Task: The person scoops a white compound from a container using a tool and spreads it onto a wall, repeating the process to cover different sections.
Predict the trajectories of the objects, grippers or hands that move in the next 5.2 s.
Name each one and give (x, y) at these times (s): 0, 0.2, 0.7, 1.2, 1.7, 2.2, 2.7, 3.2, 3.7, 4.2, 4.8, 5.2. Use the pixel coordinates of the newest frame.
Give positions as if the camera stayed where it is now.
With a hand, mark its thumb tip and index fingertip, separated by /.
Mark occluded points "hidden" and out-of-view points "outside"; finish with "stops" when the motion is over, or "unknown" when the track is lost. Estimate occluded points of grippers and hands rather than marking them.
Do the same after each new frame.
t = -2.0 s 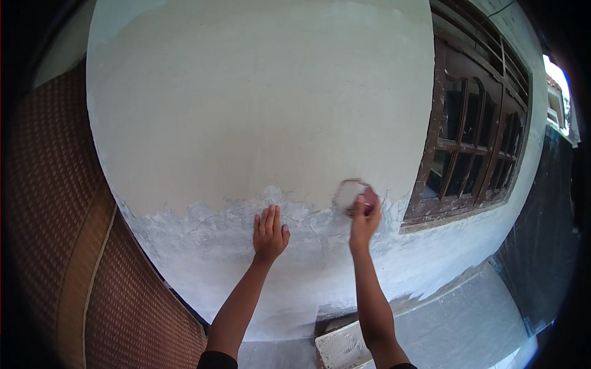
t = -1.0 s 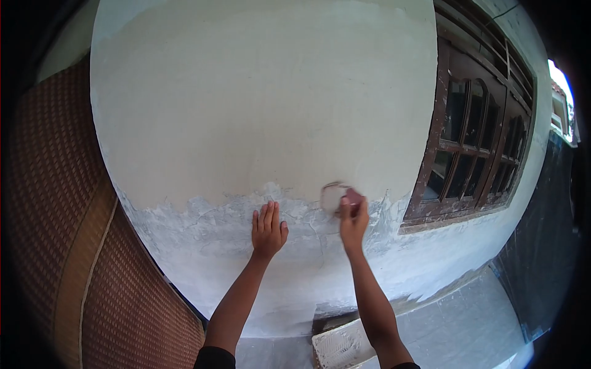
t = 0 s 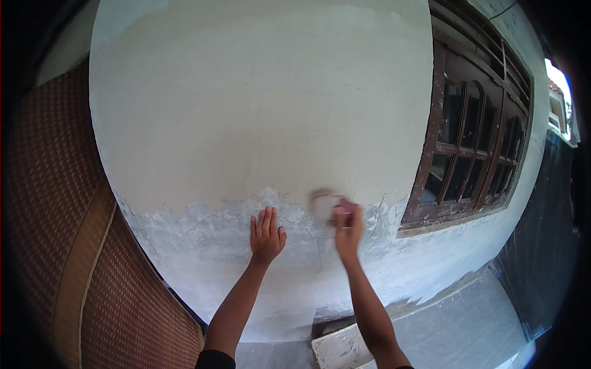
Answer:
reddish plastic putty scraper: (333, 208) (355, 203) (368, 204) (336, 208) (357, 209) (353, 208) (346, 206) (381, 208) (385, 195) (369, 193) (335, 194) (335, 191)
right hand: (342, 209)/(345, 205) (359, 205)/(361, 202) (370, 203)/(370, 201) (349, 208)/(354, 203) (355, 208)/(358, 208) (358, 210)/(361, 206) (355, 208)/(359, 206) (383, 205)/(382, 204) (386, 194)/(387, 192) (376, 195)/(377, 192) (346, 194)/(353, 191) (351, 189)/(355, 186)

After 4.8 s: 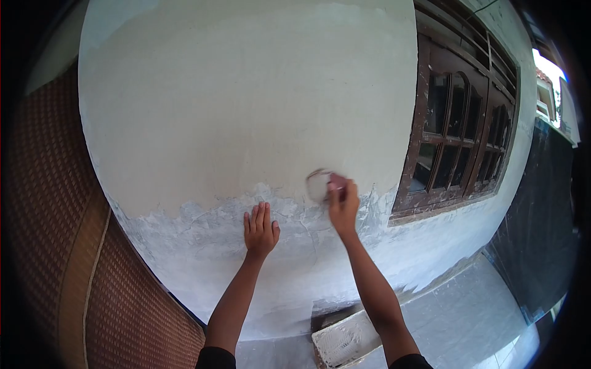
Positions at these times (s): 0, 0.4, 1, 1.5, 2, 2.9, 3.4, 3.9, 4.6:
reddish plastic putty scraper: (326, 186) (325, 183) (368, 191) (338, 192) (320, 196) (366, 225) (380, 293) (373, 342) (354, 333)
right hand: (337, 185)/(343, 182) (341, 181)/(344, 177) (364, 189)/(363, 188) (345, 192)/(347, 188) (335, 194)/(337, 190) (375, 223)/(374, 221) (386, 290)/(385, 289) (376, 339)/(378, 337) (356, 333)/(357, 331)

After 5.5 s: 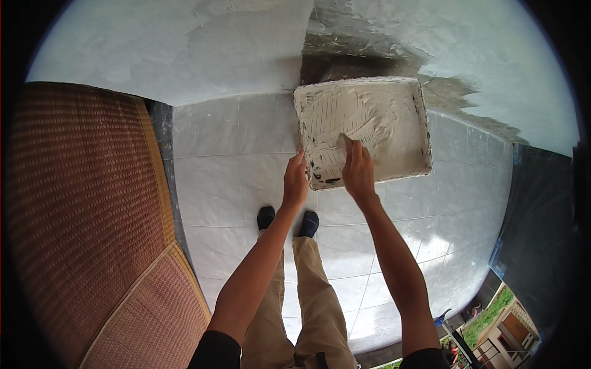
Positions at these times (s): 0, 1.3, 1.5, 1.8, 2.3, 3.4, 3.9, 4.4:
reddish plastic putty scraper: (344, 148) (335, 163) (353, 158) (413, 124) hidden hidden hidden hidden
left hand: (301, 162)/(302, 152) (299, 159)/(300, 149) (297, 151)/(295, 137) (290, 60)/(299, 40) unknown
right hand: (349, 150)/(350, 146) (345, 153)/(337, 152) (365, 152)/(352, 142) (439, 126)/(412, 98) unknown

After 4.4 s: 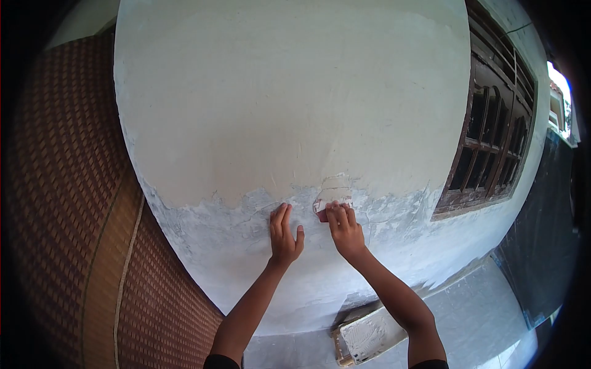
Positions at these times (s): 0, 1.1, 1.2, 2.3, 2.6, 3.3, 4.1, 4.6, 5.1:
reddish plastic putty scraper: (331, 205) (354, 196) (352, 193) (338, 189) (372, 169) (386, 176) (367, 189) (364, 185) (376, 191)
right hand: (337, 220)/(331, 205) (359, 194)/(363, 197) (356, 191)/(362, 193) (350, 185)/(353, 179) (377, 169)/(376, 166) (388, 175)/(387, 174) (374, 189)/(377, 184) (374, 185)/(375, 180) (389, 191)/(388, 186)

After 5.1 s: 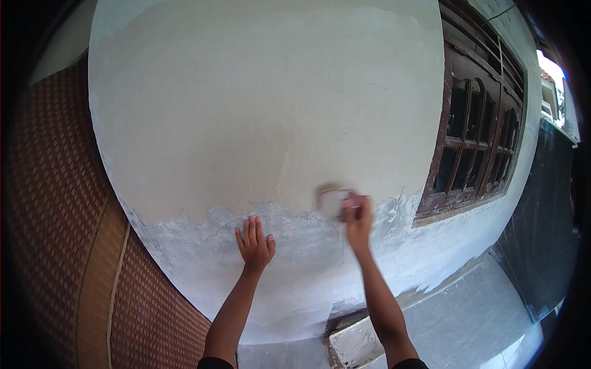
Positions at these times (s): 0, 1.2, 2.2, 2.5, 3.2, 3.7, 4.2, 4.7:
reddish plastic putty scraper: (338, 203) (333, 200) (297, 186) (354, 163) (346, 193) (372, 195) (357, 192) (326, 165)
right hand: (351, 203)/(352, 197) (335, 201)/(340, 196) (316, 179)/(318, 170) (359, 164)/(362, 163) (353, 192)/(358, 191) (371, 193)/(373, 192) (361, 191)/(363, 189) (335, 161)/(339, 158)

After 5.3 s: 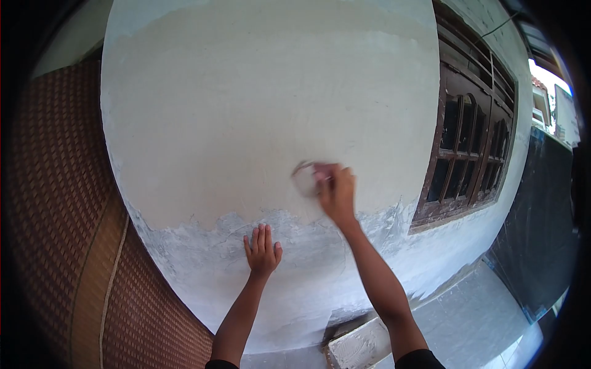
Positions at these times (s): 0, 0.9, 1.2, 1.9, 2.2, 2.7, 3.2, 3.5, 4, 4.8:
reddish plastic putty scraper: (314, 179) (310, 172) (357, 160) (310, 180) (316, 179) (309, 179) (323, 172) (308, 170) (314, 166) (302, 183)
right hand: (332, 174)/(333, 168) (327, 165)/(330, 162) (359, 156)/(363, 155) (325, 175)/(328, 171) (328, 176)/(332, 173) (321, 176)/(326, 173) (331, 169)/(334, 166) (321, 168)/(325, 164) (323, 164)/(328, 161) (315, 180)/(317, 173)

